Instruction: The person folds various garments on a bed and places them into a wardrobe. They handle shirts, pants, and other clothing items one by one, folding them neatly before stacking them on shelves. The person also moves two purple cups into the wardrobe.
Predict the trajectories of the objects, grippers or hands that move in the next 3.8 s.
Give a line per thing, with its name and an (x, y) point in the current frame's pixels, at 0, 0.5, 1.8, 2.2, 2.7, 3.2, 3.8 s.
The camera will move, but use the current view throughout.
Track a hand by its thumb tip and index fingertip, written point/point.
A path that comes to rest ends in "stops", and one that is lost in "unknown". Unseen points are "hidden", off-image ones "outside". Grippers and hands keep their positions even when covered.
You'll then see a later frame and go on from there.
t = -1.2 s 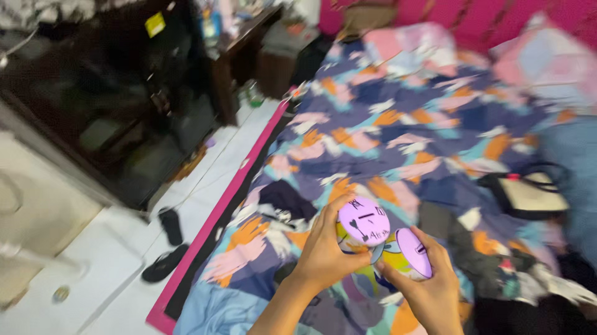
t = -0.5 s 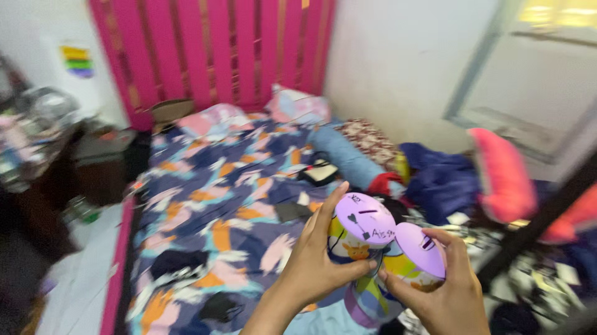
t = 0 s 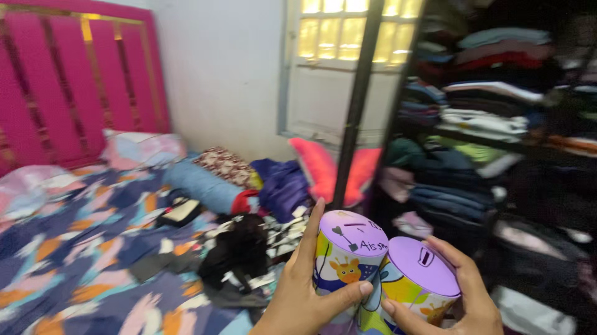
purple cup with handwriting on lid: (349, 265) (517, 202) (437, 100) (428, 100) (430, 97) (430, 97) hidden
purple cup with plain slotted lid: (414, 288) (581, 219) (460, 103) (456, 101) (444, 101) (444, 101) hidden
left hand: (364, 291)/(318, 203) (538, 208)/(471, 160) (437, 102)/(430, 83) (426, 112)/(423, 92) (430, 111)/(413, 96) (448, 137)/(425, 125) (294, 215)/(283, 188)
right hand: (392, 301)/(431, 242) (545, 228)/outside (444, 103)/(473, 83) (436, 111)/(472, 88) (451, 116)/(467, 102) (451, 130)/(442, 123) (400, 193)/(380, 185)

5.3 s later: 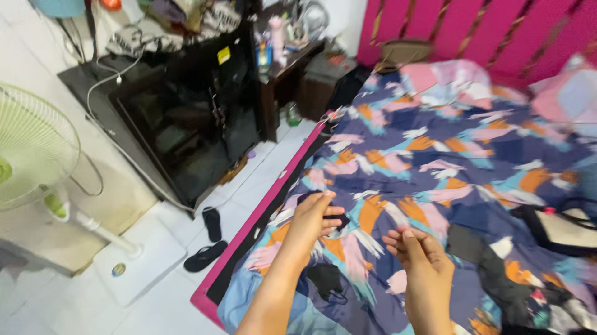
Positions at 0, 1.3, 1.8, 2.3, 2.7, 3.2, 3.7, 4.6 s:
navy and white clothing bundle: (332, 214) (322, 205) (329, 203) (403, 203) (478, 313) outside hidden hidden
left hand: (327, 195)/(333, 197) (332, 204)/(325, 208) (317, 198)/(332, 203) (371, 183)/(404, 179) (431, 268)/(497, 300) outside unknown
right hand: (409, 233)/(399, 230) (338, 214)/(346, 219) (336, 207)/(339, 197) (423, 246)/(443, 225) (421, 262)/(507, 270) outside unknown

